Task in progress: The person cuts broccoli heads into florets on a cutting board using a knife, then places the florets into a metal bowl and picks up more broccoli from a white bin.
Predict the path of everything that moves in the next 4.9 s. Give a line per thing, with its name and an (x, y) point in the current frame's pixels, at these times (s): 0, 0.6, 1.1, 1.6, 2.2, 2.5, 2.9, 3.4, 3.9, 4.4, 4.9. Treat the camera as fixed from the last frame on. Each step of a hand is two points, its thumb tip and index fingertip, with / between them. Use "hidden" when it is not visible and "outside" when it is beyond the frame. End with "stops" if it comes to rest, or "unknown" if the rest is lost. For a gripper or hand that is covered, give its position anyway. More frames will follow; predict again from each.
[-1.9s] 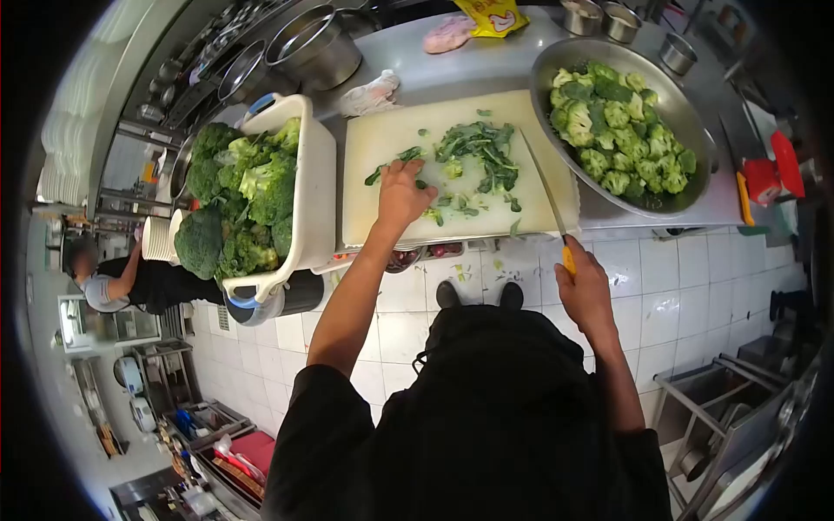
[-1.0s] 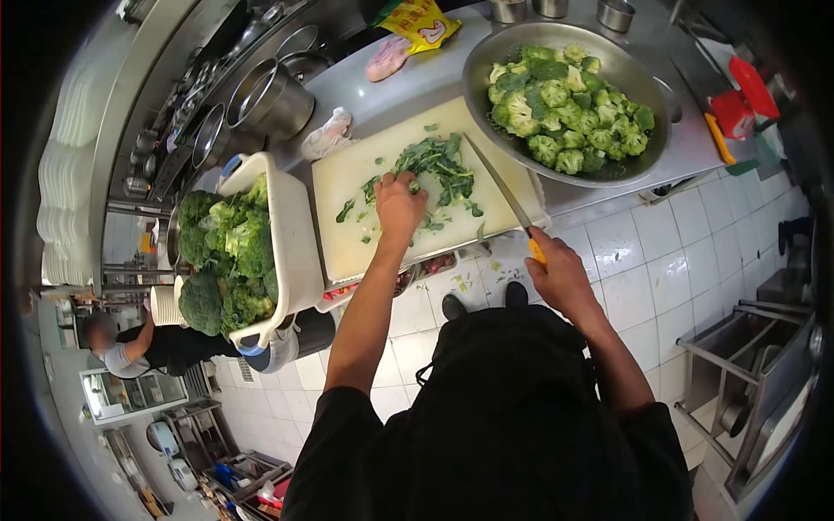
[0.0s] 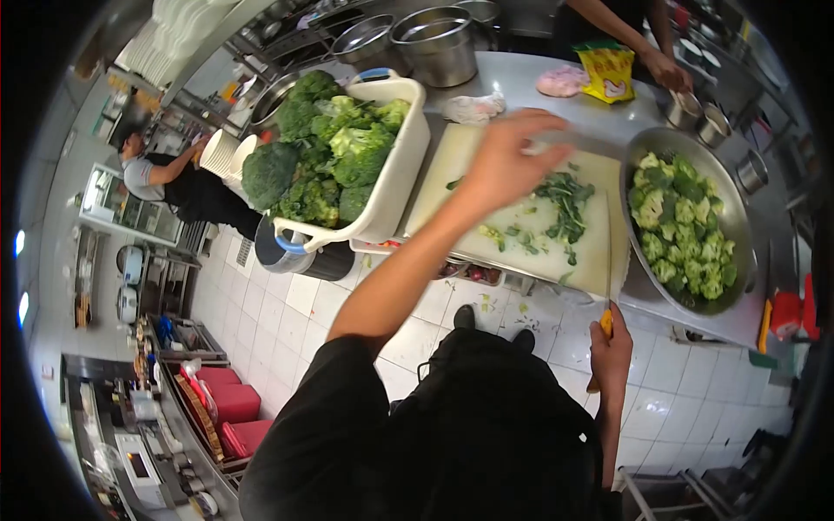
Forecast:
yellow-handled knife: (609, 280) (584, 245) (563, 224) (541, 174) (539, 177) (578, 196) (548, 172) (535, 164) (534, 162) (523, 169) (550, 177)
broccoli head: (361, 154) (360, 154) (400, 116) (518, 186) (518, 184) (513, 181) (512, 183) (507, 181) stops
left hand: (568, 151)/(569, 127) (352, 139)/(338, 131) (388, 115)/(377, 89) (513, 196)/(514, 173) (511, 191)/(513, 167) (500, 184)/(504, 162) (506, 187)/(493, 163) (501, 185)/(492, 162) (500, 176)/(486, 162) (498, 177)/(486, 161) (488, 197)/(497, 174)
right hand: (596, 325)/(612, 303) (573, 299)/(590, 276) (553, 270)/(567, 251) (531, 212)/(544, 206) (532, 216)/(546, 209) (564, 226)/(576, 224) (537, 215)/(550, 212) (527, 203)/(539, 201) (523, 203)/(536, 200) (514, 209)/(525, 208) (535, 221)/(549, 218)

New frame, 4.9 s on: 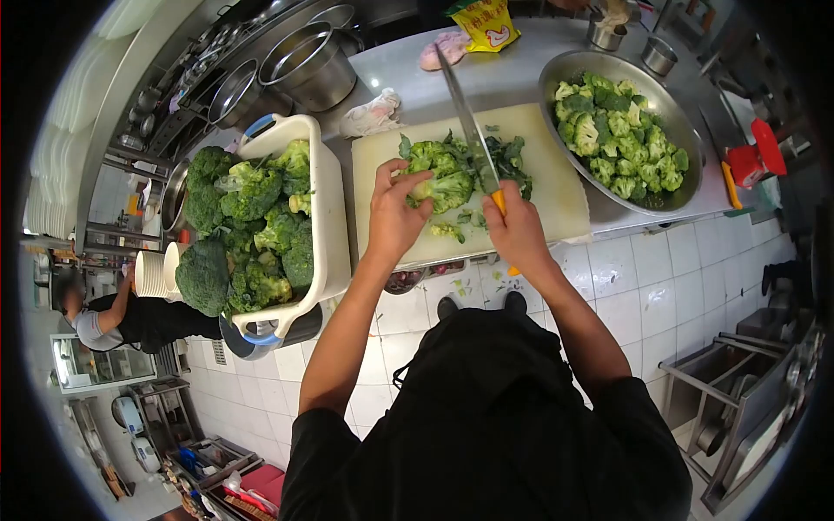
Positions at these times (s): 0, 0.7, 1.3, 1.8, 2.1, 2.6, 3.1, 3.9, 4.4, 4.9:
yellow-handled knife: (481, 152) (438, 163) (482, 138) (452, 162) (488, 150) (445, 154) (478, 155) (462, 143) (450, 155) (459, 152)
broccoli head: (438, 176) (423, 177) (437, 177) (429, 178) (431, 174) (422, 175) (423, 168) (427, 181) (425, 177) (433, 187)
left hand: (429, 200)/(427, 173) (432, 212)/(432, 190) (429, 196)/(422, 169) (428, 193)/(422, 166) (423, 181)/(407, 157) (423, 172)/(400, 159) (406, 182)/(406, 162) (410, 210)/(417, 187) (420, 200)/(418, 183) (419, 204)/(406, 180)
right hand: (486, 202)/(498, 192) (450, 205)/(459, 194) (478, 176)/(489, 168) (460, 198)/(467, 187) (491, 185)/(500, 173) (451, 197)/(460, 185) (480, 198)/(491, 191) (454, 192)/(465, 182) (462, 200)/(472, 191) (468, 199)/(479, 190)

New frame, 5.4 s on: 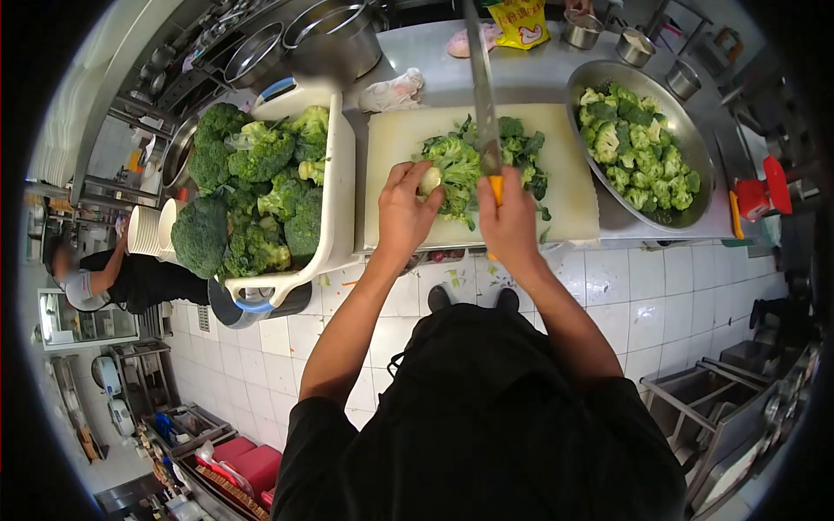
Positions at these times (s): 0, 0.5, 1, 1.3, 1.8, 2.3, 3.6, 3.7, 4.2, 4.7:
yellow-handled knife: (489, 137) (488, 149) (448, 147) (455, 166) (481, 149) (465, 153) (460, 172) (463, 169) (463, 138) (484, 151)
broccoli head: (450, 169) (434, 163) (431, 170) (436, 171) (440, 166) (441, 181) (430, 182) (433, 179) (435, 174) (428, 183)
left hand: (438, 190)/(428, 164) (411, 185)/(412, 158) (412, 188)/(418, 161) (415, 188)/(420, 162) (422, 177)/(417, 161) (427, 203)/(425, 188) (424, 201)/(408, 188) (428, 205)/(415, 188) (428, 206)/(420, 187) (416, 215)/(402, 194)
right hand: (479, 187)/(488, 178) (488, 192)/(498, 184) (457, 190)/(466, 181) (466, 188)/(473, 178) (486, 191)/(496, 182) (471, 200)/(482, 193) (471, 217)/(480, 204) (471, 211)/(482, 199) (466, 193)/(478, 181) (487, 193)/(498, 181)

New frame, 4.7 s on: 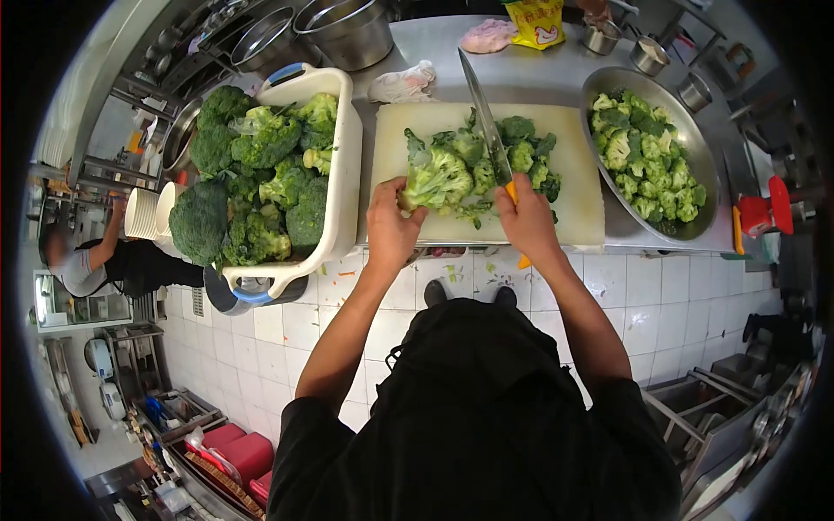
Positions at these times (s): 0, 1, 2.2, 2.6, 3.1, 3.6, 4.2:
yellow-handled knife: (496, 150) (474, 163) (449, 188) (464, 182) (444, 182) (473, 164) (519, 167)
broccoli head: (437, 178) (444, 190) (429, 198) (415, 198) (412, 202) (326, 320) hidden
left hand: (423, 210)/(410, 189) (412, 218)/(416, 192) (415, 227)/(410, 206) (413, 221)/(398, 202) (414, 224)/(395, 210) (326, 327)/(331, 322) (123, 299)/(114, 291)
right hand: (497, 192)/(508, 182) (483, 203)/(493, 192) (459, 231)/(471, 225) (472, 217)/(482, 212) (450, 215)/(459, 205) (474, 191)/(479, 197) (516, 208)/(519, 212)

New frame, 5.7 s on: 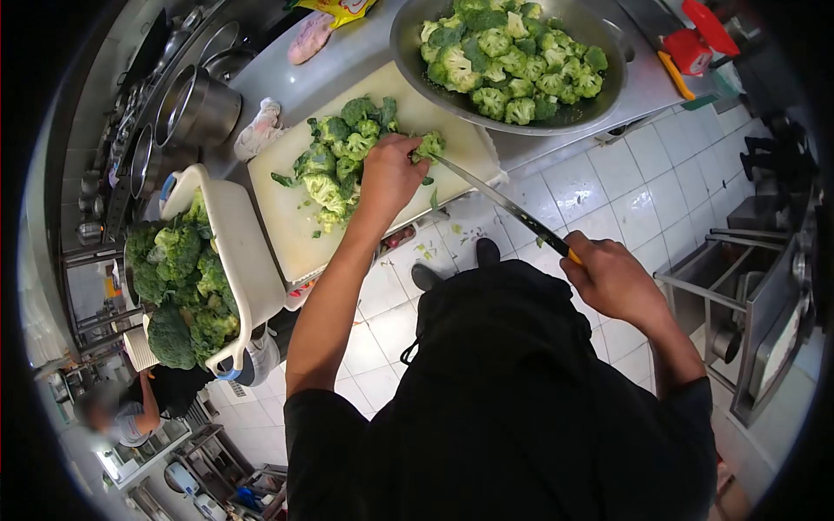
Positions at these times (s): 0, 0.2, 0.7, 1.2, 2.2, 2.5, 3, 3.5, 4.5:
yellow-handled knife: (528, 221) (535, 217) (531, 204) (534, 212) (529, 216) (525, 209) (519, 207) (514, 205) (489, 193)
broccoli floret: (429, 146) (432, 145) (436, 144) (424, 74) hidden hidden hidden hidden hidden
broccoli floret: hidden hidden hidden hidden (419, 148) (422, 149) (393, 90) hidden hidden
left hand: (426, 161)/(418, 141) (430, 163)/(425, 142) (436, 168)/(431, 148) (396, 83)/(390, 77) (411, 166)/(410, 143) (413, 165)/(416, 143) (378, 106)/(367, 88) (362, 154)/(353, 134) (367, 142)/(367, 119)
right hand: (569, 267)/(578, 257) (580, 261)/(588, 253) (575, 242)/(564, 224) (564, 243)/(566, 233) (560, 247)/(564, 241) (554, 238)/(559, 231) (545, 230)/(551, 226) (542, 233)/(549, 229) (506, 217)/(518, 218)

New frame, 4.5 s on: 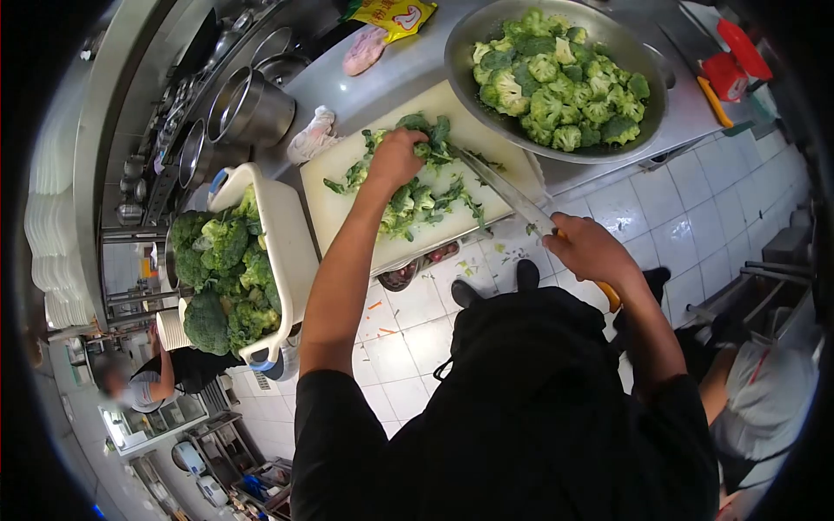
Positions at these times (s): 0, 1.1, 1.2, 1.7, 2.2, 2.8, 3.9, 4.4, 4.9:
yellow-handled knife: (534, 216) (539, 219) (542, 218) (550, 214) (544, 198) (559, 218) (552, 218) (551, 216) (542, 223)
broccoli floret: hidden (407, 109) (425, 113) (464, 134) (466, 131) (548, 59) hidden hidden hidden
pale broccoli floret: hidden hidden hidden hidden hidden hidden hidden (420, 192) (542, 58)
left hand: (419, 157)/(421, 136) (407, 121)/(403, 101) (425, 129)/(420, 107) (459, 151)/(462, 126) (461, 148)/(461, 126) (396, 103)/(383, 87) (434, 36)/(437, 25) (408, 201)/(427, 182) (456, 85)/(447, 48)
right hand: (549, 240)/(560, 242) (553, 245)/(563, 241) (558, 248)/(568, 244) (573, 243)/(576, 237) (571, 225)/(569, 216) (576, 237)/(583, 245) (568, 244)/(578, 247) (568, 244)/(578, 247) (559, 246)/(567, 252)

